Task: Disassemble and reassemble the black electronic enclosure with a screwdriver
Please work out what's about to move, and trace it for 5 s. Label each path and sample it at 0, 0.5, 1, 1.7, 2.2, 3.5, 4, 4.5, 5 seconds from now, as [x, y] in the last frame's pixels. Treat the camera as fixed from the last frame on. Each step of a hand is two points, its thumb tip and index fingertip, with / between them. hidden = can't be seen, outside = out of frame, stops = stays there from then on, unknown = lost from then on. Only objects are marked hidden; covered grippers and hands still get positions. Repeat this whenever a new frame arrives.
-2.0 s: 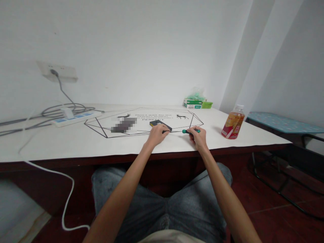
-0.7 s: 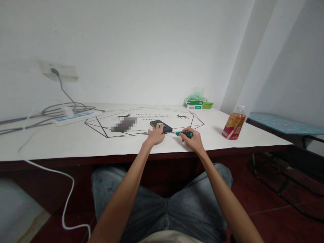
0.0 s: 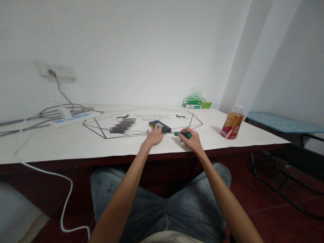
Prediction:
green and black screwdriver: [179, 134] [179, 134] [179, 134] [178, 135] [175, 137] [170, 139] stops
right hand: [178, 134]/[180, 135] [178, 135]/[180, 135] [178, 135]/[180, 135] [178, 136]/[180, 135] [176, 139]/[177, 133] [169, 140]/[172, 140] [172, 139]/[175, 139] stops

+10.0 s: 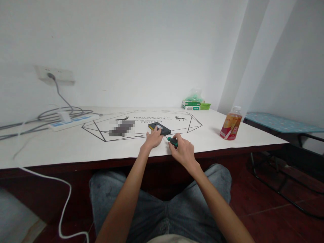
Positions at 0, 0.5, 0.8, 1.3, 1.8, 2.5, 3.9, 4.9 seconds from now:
green and black screwdriver: [171, 140] [170, 141] [170, 140] [171, 141] [171, 140] [172, 139] [172, 139] [185, 128]
right hand: [170, 143]/[173, 141] [170, 144]/[171, 141] [169, 141]/[173, 141] [170, 141]/[173, 141] [169, 140]/[173, 140] [171, 142]/[174, 140] [171, 141]/[173, 139] [186, 124]/[188, 131]

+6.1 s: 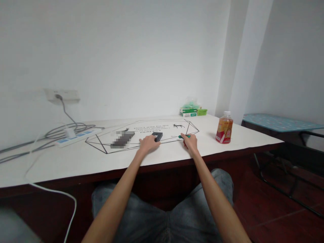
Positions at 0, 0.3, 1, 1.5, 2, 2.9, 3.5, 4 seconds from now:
black electronic enclosure: [154, 138] [149, 140] [147, 143] stops
left hand: [158, 143]/[157, 140] [145, 141]/[149, 139] [161, 146]/[159, 139] stops
right hand: [181, 133]/[183, 139] [181, 133]/[182, 139] [180, 137]/[180, 137] [179, 139]/[179, 140] [179, 139]/[179, 140] [178, 137]/[179, 141] [176, 140]/[179, 141] [175, 137]/[180, 145]

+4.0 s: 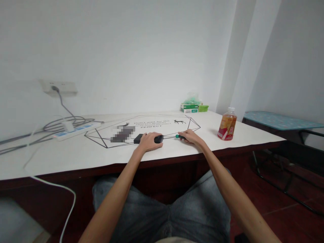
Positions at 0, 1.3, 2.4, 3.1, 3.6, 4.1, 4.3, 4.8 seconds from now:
right hand: [177, 133]/[181, 141] [178, 140]/[180, 137] [174, 137]/[180, 141] [175, 137]/[181, 138] [175, 136]/[180, 137] [175, 138]/[181, 137] [176, 137]/[182, 139] [177, 136]/[181, 138]

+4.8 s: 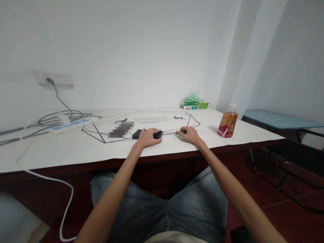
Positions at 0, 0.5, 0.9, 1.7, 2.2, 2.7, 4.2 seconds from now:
left hand: [161, 139]/[161, 131] [161, 140]/[162, 132] [162, 139]/[162, 132] [163, 139]/[161, 132] [166, 140]/[161, 132] [166, 139]/[162, 132] [174, 137]/[172, 129]

